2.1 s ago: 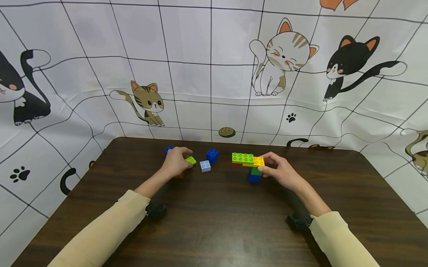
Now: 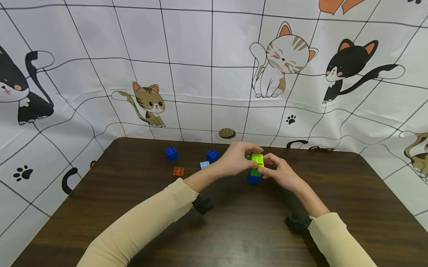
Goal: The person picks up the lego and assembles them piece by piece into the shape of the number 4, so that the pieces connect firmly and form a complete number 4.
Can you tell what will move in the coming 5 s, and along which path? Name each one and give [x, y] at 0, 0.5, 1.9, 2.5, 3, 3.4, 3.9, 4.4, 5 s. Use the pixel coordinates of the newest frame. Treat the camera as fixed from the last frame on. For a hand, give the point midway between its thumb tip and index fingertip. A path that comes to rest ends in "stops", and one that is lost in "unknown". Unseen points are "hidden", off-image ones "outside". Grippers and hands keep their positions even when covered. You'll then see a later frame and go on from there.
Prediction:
left hand: [257, 156] [260, 157] [256, 162] [257, 160] [257, 162] [247, 158] [206, 152] [171, 149] [164, 144]

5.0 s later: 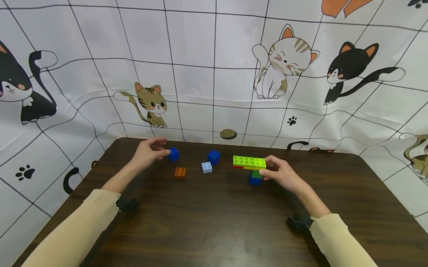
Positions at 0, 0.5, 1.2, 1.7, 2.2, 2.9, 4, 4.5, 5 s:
dark blue square brick: [174, 154] [173, 153] [173, 154] [176, 149] [197, 153] [221, 151] [252, 151] [261, 154] [262, 156]
left hand: [166, 145] [172, 149] [170, 151] [174, 147] [194, 151] [219, 148] [249, 149] [259, 151] [259, 153]

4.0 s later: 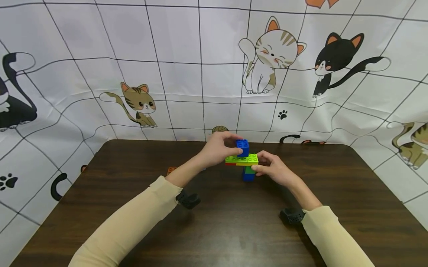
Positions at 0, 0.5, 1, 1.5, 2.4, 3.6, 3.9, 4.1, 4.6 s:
dark blue square brick: [243, 148] [252, 150] [254, 152] stops
left hand: [240, 145] [250, 147] [251, 149] [251, 151] [206, 142] [206, 151] [206, 152] [207, 154] [209, 154]

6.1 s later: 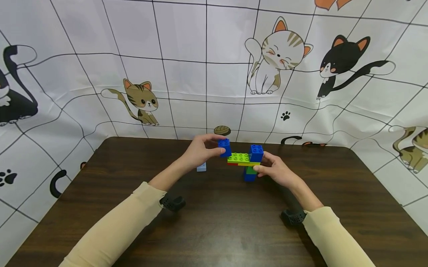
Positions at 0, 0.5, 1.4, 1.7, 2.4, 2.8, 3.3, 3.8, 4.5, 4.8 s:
dark blue square brick: [225, 148] [233, 150] stops
left hand: [223, 145] [230, 147] stops

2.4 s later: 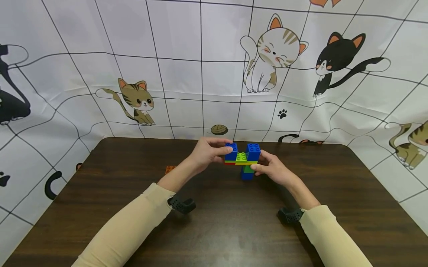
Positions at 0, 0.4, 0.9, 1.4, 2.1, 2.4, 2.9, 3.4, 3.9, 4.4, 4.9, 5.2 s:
light blue square brick: [198, 166] [198, 166] [198, 166] [198, 166] [198, 166] [198, 166] [198, 166] [199, 165] [199, 161] [198, 149] [215, 133] [234, 138]

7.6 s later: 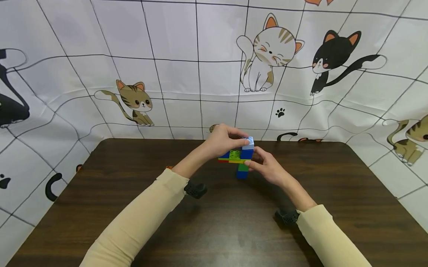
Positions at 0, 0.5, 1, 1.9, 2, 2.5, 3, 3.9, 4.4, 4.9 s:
orange square brick: [169, 170] [169, 170] [169, 170] [169, 170] [169, 170] [169, 170] [170, 170] [183, 158] [196, 149] [208, 140]
left hand: [246, 141] [246, 141] [220, 141] [161, 163] [162, 163] [167, 166] [171, 169] [185, 158] [197, 148] [208, 141]

